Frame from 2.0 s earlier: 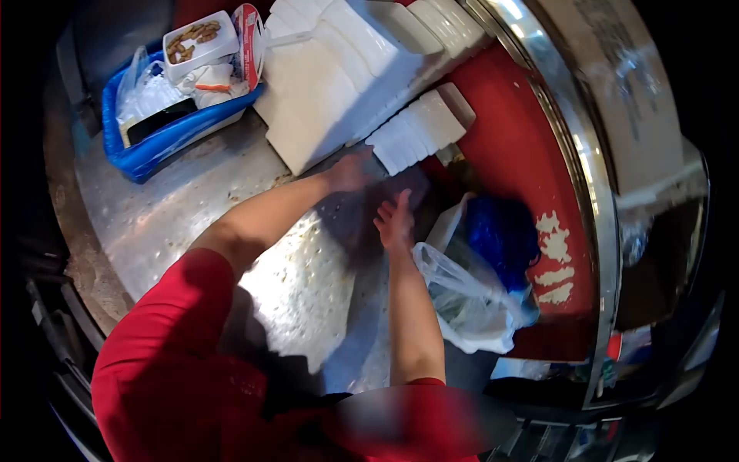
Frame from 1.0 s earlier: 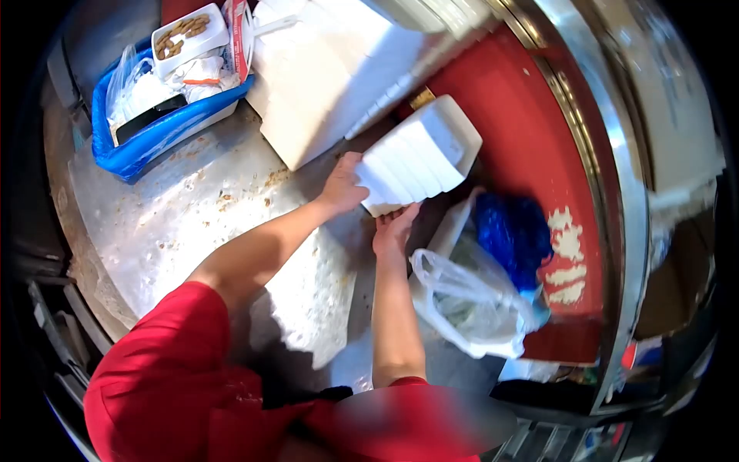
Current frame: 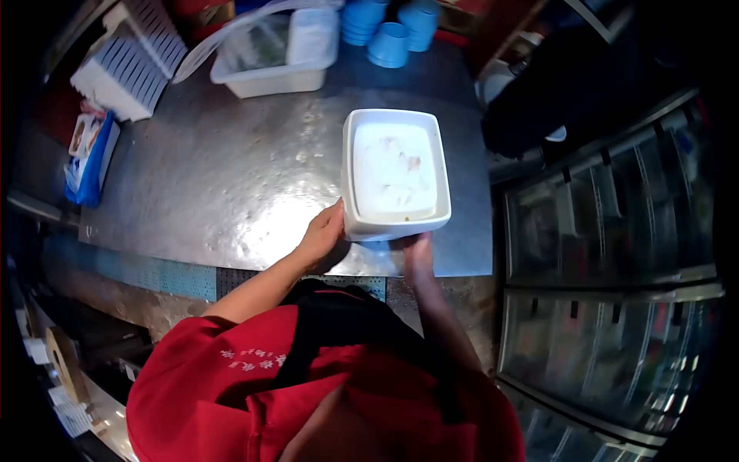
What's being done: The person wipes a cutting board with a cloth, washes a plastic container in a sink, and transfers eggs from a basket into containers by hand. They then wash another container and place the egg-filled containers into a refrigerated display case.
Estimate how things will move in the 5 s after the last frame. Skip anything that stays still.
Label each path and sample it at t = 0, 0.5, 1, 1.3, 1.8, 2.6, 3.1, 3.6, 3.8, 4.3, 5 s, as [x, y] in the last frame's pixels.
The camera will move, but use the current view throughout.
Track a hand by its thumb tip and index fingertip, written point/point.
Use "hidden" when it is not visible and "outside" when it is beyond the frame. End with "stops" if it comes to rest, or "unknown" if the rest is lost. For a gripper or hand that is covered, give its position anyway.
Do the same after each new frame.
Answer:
stack of white plastic containers: [393, 187] [475, 197] stops
white square plastic container: [397, 167] [487, 173] [576, 188] [599, 228] [582, 213] [539, 100] [532, 95] [528, 103] [541, 103] [525, 109] [531, 104]
metal faucet lever: hidden hidden hidden hidden [611, 121] [542, 73] [531, 74] stops
left hand: [340, 207]/[350, 204] [464, 166]/[448, 171] [561, 207]/[559, 166] [598, 233]/[593, 212] [588, 222]/[581, 202] [544, 107]/[531, 95] [539, 101]/[521, 90] [532, 105]/[517, 97] [541, 106]/[535, 101] [523, 112]/[518, 107] [527, 105]/[527, 105]
right hand: [426, 220]/[408, 214] [520, 192]/[535, 166] [587, 173]/[582, 168] [602, 229]/[609, 210] [578, 233]/[581, 204] [543, 73]/[539, 63] [534, 89]/[536, 79] [526, 111]/[519, 113] [520, 107]/[510, 103] [533, 106]/[526, 113] [537, 93]/[536, 98]

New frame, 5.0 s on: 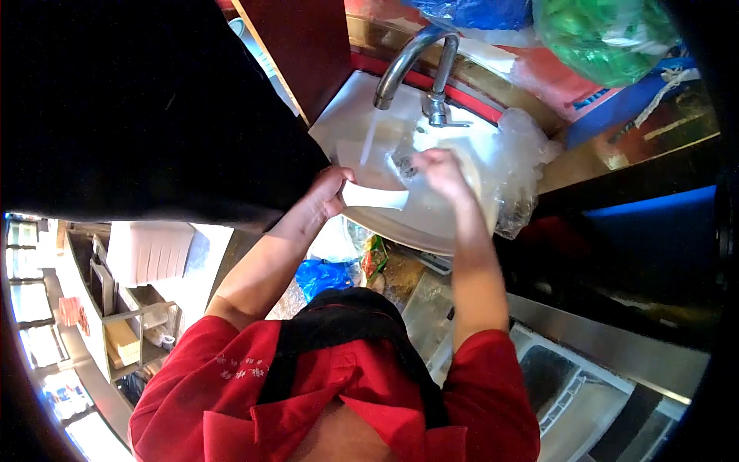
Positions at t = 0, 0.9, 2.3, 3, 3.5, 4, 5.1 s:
white square plastic container: [372, 176] [348, 280] [277, 392] [294, 435] [307, 415] [282, 399] [191, 331]
left hand: [353, 177]/[355, 177] [300, 311]/[322, 272] [245, 393]/[263, 392] [271, 439]/[286, 440] [286, 430]/[301, 423] [263, 417]/[276, 407] [169, 346]/[177, 331]
right hand: [414, 158]/[415, 167] [384, 353]/[382, 350] outside [230, 426]/[227, 421] outside outside outside

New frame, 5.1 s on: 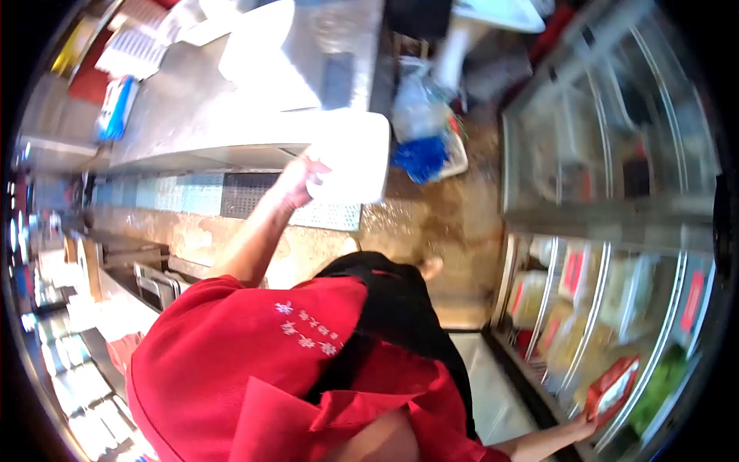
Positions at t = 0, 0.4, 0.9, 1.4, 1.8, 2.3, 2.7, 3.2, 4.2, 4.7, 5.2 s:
white square plastic container: [349, 158] [246, 153] [242, 87] [239, 69] stops
red plastic basket of eggs: [612, 390] [595, 288] outside [261, 7] [237, 18] [243, 21] [298, 15] [308, 13] stops
small peeled white egg: hidden hidden hidden hidden hidden [300, 248] [300, 248] [300, 248] [300, 248] [269, 237] [193, 208]
small peeled white egg: hidden hidden hidden hidden hidden [221, 121] hidden hidden hidden hidden [186, 215]
left hand: [330, 170]/[337, 145] [220, 159]/[229, 138] [229, 89]/[229, 89] [230, 72]/[211, 65] [249, 64]/[214, 51] [235, 62]/[214, 53] [235, 106]/[221, 100] [229, 142]/[226, 138] unknown
right hand: [631, 386]/[633, 369] [589, 332]/[590, 328] outside outside outside outside [319, 6]/[320, 3] [411, 40]/[412, 40] unknown

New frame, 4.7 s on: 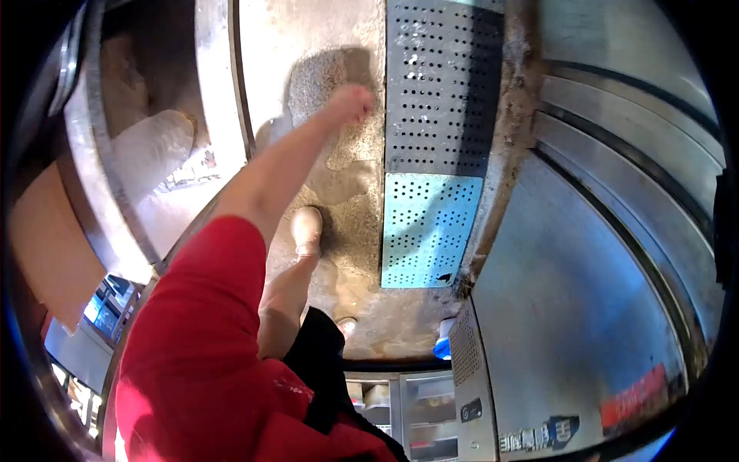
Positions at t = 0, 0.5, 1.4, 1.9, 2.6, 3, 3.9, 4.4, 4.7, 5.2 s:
small peeled white egg: [349, 114] outside outside hidden hidden hidden hidden hidden outside hidden
left hand: [374, 105]/[372, 107] outside/[515, 452] outside outside outside/[486, 459] outside/[488, 458] outside outside outside outside

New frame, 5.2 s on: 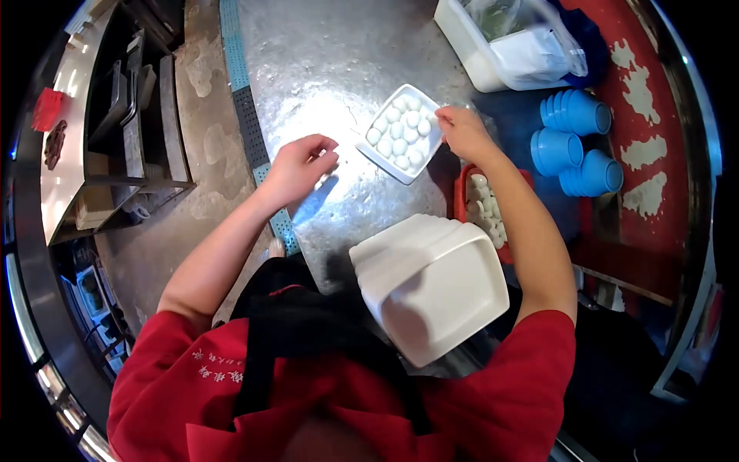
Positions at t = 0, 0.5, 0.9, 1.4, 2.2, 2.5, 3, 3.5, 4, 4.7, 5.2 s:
white square plastic container: [402, 133] [400, 171] stops
white square plastic container: [443, 300] [443, 300] [443, 300] [443, 300] [439, 277] [420, 113] [415, 124] [417, 124] [417, 123] [432, 131] [432, 131]
red plastic basket of eggs: [490, 208] [490, 208] [490, 208] [490, 208] [524, 219] [569, 204] [510, 137] [490, 114] [498, 113] [502, 138] [527, 207]
left hand: [335, 157]/[335, 148] [397, 141]/[408, 124] [402, 123]/[417, 103] [403, 152]/[404, 148] [403, 240]/[410, 216] [383, 103]/[383, 89] [393, 106]/[396, 100] [421, 160]/[414, 74] [418, 160]/[419, 81] [431, 130]/[447, 77] [496, 163]/[518, 138]
right hand: [439, 127]/[433, 119] [485, 147]/[483, 140] [534, 253]/[536, 249] [512, 303]/[490, 309] [526, 255]/[522, 252] [575, 248]/[572, 244] [546, 176]/[538, 172] [530, 147]/[534, 135] [535, 145]/[538, 135] [516, 179]/[512, 171] [514, 237]/[513, 232]

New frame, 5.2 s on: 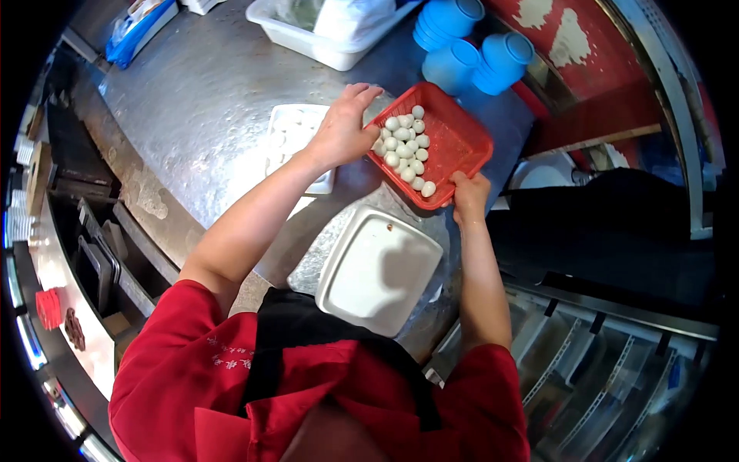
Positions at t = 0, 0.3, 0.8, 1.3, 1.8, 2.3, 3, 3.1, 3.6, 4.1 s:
white square plastic container: [379, 273] [379, 273] [379, 273] [379, 273] [379, 273] [379, 273] [372, 275] [371, 271] [406, 313] [453, 376]
red plastic basket of eggs: [430, 144] [437, 152] [444, 161] stops
small peeled white egg: hidden hidden [454, 141] [451, 182] [474, 207] [482, 179] hidden hidden hidden hidden
left hand: [373, 129]/[379, 93] [365, 174]/[374, 150] [329, 197]/[333, 180] [446, 176]/[452, 176] [471, 197]/[483, 192] [488, 182]/[487, 172] [349, 273]/[330, 252] [346, 268]/[332, 256] [381, 316]/[377, 298] [438, 378]/[443, 363]
right hand: [453, 173]/[450, 168] [479, 167]/[486, 172] [452, 145]/[455, 138] [434, 192]/[458, 175] [463, 219]/[483, 199] [509, 248]/[509, 243] [395, 239]/[416, 223] [388, 228]/[408, 217] [441, 278]/[449, 264] [486, 357]/[490, 350]

